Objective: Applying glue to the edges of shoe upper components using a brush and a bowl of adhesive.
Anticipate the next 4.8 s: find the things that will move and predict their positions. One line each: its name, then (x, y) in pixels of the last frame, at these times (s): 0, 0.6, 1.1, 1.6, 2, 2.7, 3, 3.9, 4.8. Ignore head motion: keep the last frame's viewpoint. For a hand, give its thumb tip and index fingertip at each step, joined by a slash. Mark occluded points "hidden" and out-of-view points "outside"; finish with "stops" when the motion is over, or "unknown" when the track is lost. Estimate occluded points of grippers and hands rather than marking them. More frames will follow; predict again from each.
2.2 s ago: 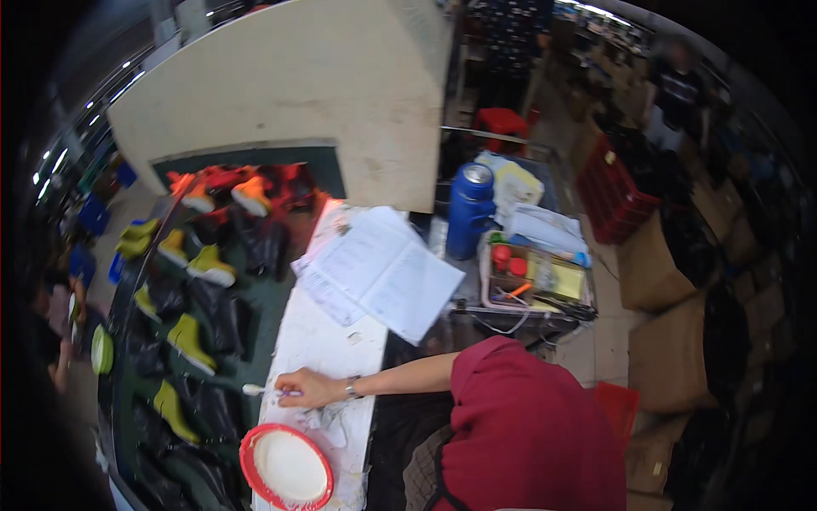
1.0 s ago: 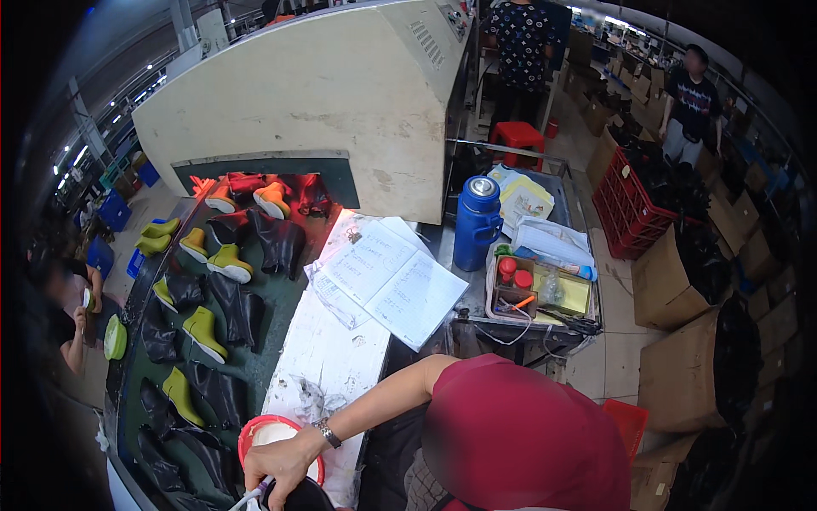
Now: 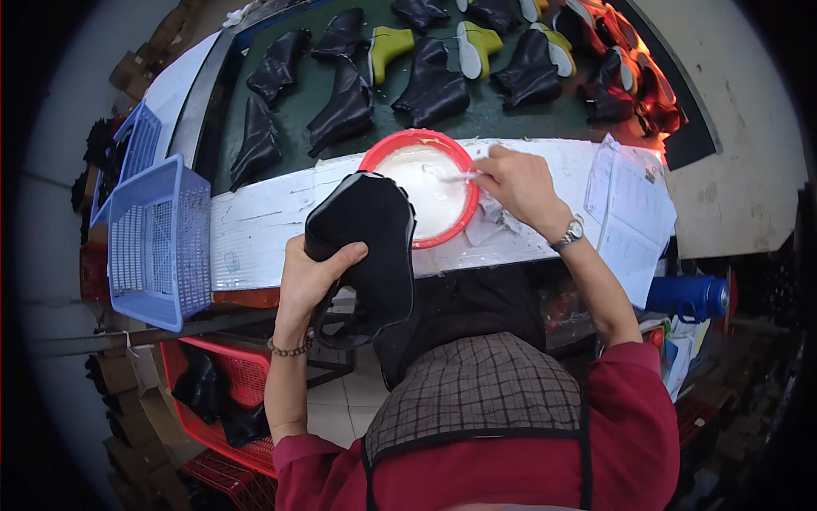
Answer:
white and purple toothbrush: (465, 176) (445, 176) (447, 203) (433, 215) (421, 155) (464, 151) (428, 174) (464, 182) (446, 223)
black boot upper: (364, 255) (371, 260) (353, 242) (341, 234) (375, 230) (304, 210) (290, 227) (377, 184) (360, 147)
left hand: (363, 247)/(358, 240) (374, 251)/(371, 235) (349, 224)/(344, 207) (333, 217)/(327, 199) (361, 227)/(351, 228) (321, 268)/(286, 218) (301, 272)/(273, 224) (377, 258)/(343, 202) (359, 212)/(328, 167)
right hand: (476, 176)/(478, 169) (465, 182)/(459, 168) (464, 206)/(458, 192) (454, 217)/(448, 203) (413, 203)/(415, 147) (472, 177)/(469, 163) (445, 188)/(446, 180) (486, 186)/(484, 174) (476, 222)/(471, 205)

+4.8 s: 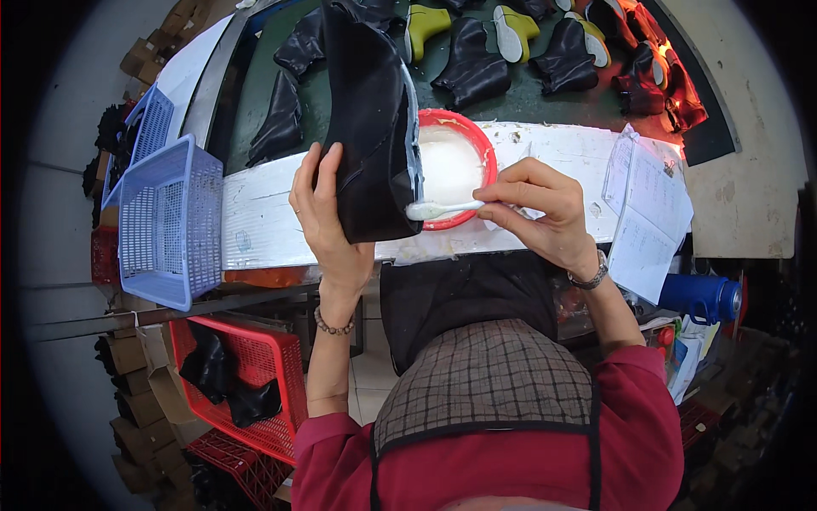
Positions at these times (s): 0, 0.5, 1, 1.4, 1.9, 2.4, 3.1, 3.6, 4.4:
white and purple toothbrush: (457, 207) (471, 160) (445, 166) (473, 183) (455, 179) (459, 178) (475, 162) (439, 151) (427, 168)
black boot upper: (370, 128) (346, 208) (360, 232) (344, 237) (365, 258) (370, 261) (350, 230) (377, 223) (419, 249)
left hand: (368, 194)/(336, 147) (311, 257)/(309, 233) (308, 286)/(317, 235) (291, 290)/(284, 226) (295, 273)/(301, 237) (299, 270)/(300, 238) (296, 289)/(299, 232) (320, 291)/(333, 233) (349, 300)/(370, 253)
right hand: (488, 207)/(483, 189) (490, 160)/(492, 153) (467, 169)/(461, 152) (487, 187)/(484, 172) (479, 179)/(474, 161) (479, 178)/(475, 159) (490, 173)/(488, 164) (474, 153)/(465, 137) (455, 166)/(444, 149)

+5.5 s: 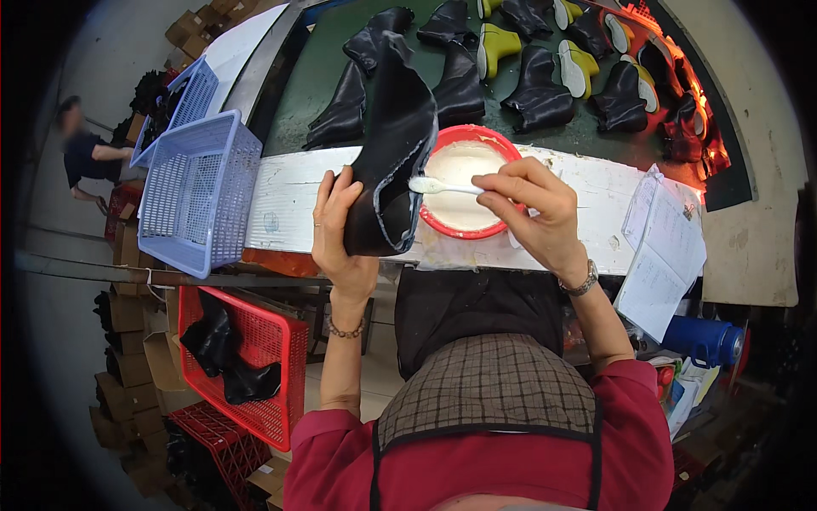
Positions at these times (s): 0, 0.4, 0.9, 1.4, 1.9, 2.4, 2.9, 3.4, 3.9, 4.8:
white and purple toothbrush: (457, 189) (452, 231) (557, 158) (568, 165) (567, 153) (561, 156) (557, 158) (551, 155) (515, 197) (529, 170)
black boot upper: (393, 153) (389, 159) (295, 129) (303, 104) stops
black boot upper: (211, 342) (211, 342) (211, 342) (211, 342) (211, 342) (213, 330) (216, 327) (293, 236) (335, 205) (385, 221)
left hand: (378, 211)/(356, 183) (366, 213)/(356, 186) (304, 162)/(298, 147) (292, 128)/(291, 112) (327, 137)/(308, 119) (233, 363)/(220, 348) (211, 339)/(207, 334) (269, 272)/(258, 245) (351, 219)/(313, 172) (381, 205)/(378, 192)
right hand: (488, 200)/(485, 181) (480, 239)/(474, 226) (560, 174)/(555, 177) (562, 174)/(555, 179) (567, 163)/(563, 175) (562, 165)/(555, 169) (559, 176)/(556, 176) (553, 173)/(547, 172) (529, 194)/(530, 192) (547, 181)/(546, 171)

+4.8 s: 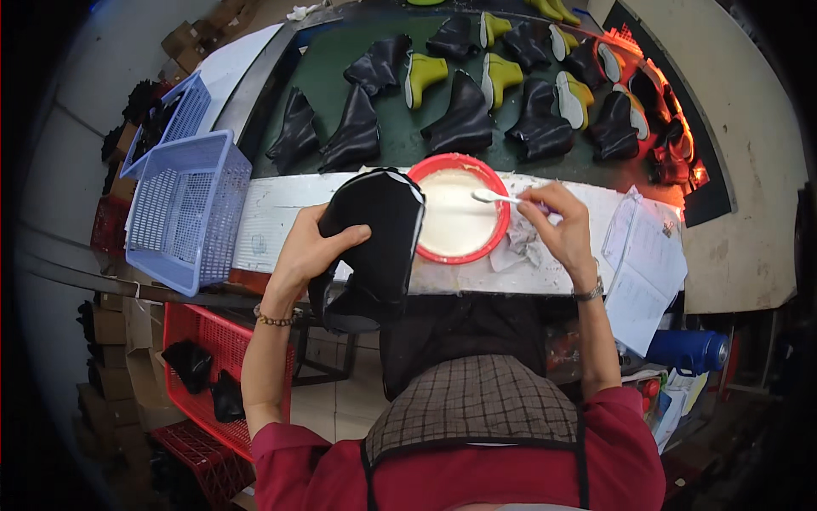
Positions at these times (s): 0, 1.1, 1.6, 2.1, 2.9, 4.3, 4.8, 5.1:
white and purple toothbrush: (508, 199) (488, 214) (502, 203) (469, 202) (446, 265) (445, 196) (408, 205) (450, 173)
black boot upper: (370, 249) (347, 211) (342, 203) (387, 201) (388, 176) (401, 269) (440, 280) (403, 245)
left hand: (366, 233)/(363, 221) (347, 219)/(312, 184) (324, 254)/(316, 214) (379, 265)/(324, 220) (372, 222)/(337, 187) (341, 312)/(361, 263) (373, 319)/(394, 295) (346, 292)/(362, 262)
right hand: (525, 209)/(524, 199) (502, 213)/(504, 209) (512, 212)/(515, 207) (483, 209)/(484, 198) (466, 267)/(464, 254) (467, 197)/(462, 186) (435, 202)/(431, 186) (473, 173)/(469, 162)

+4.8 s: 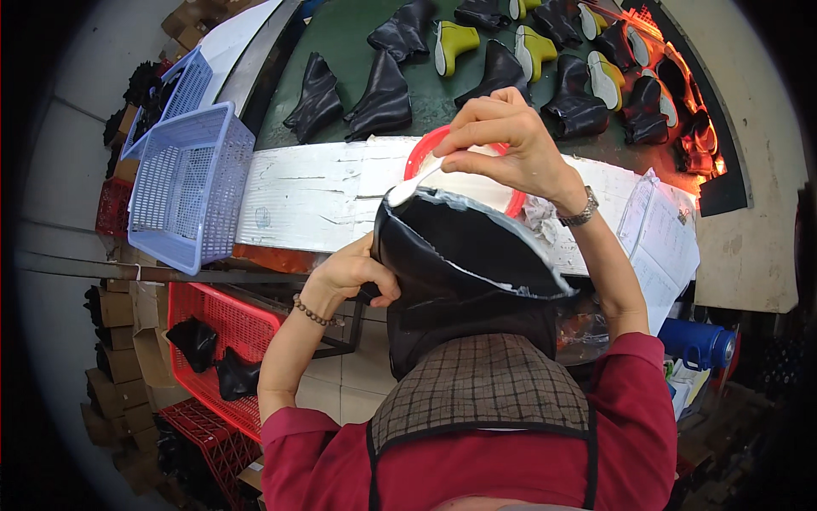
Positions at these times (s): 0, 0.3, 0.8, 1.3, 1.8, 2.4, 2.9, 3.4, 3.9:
white and purple toothbrush: (426, 174) (470, 141) (548, 149) (549, 155) (536, 142) (548, 142) (538, 140) (542, 150) (550, 164)
black boot upper: (460, 255) (421, 216) (334, 24) (324, 28) (324, 28) (324, 28) (324, 28) (324, 28) (330, 17)
black boot upper: (237, 376) (237, 376) (237, 376) (237, 376) (229, 390) (231, 362) (278, 206) (288, 227) (288, 227)
left hand: (386, 295)/(408, 269) (357, 266)/(375, 234) (322, 51)/(317, 34) (314, 70)/(308, 40) (248, 376)/(223, 384) (213, 377)/(212, 376) (278, 238)/(268, 223) (297, 77)/(291, 52) (317, 46)/(321, 53)
right hand: (456, 171)/(452, 154) (495, 142)/(492, 130) (550, 168)/(548, 164) (548, 174)/(547, 169) (540, 164)/(539, 158) (541, 162)/(541, 155) (539, 163)/(539, 156) (541, 173)/(543, 165) (548, 183)/(549, 176)

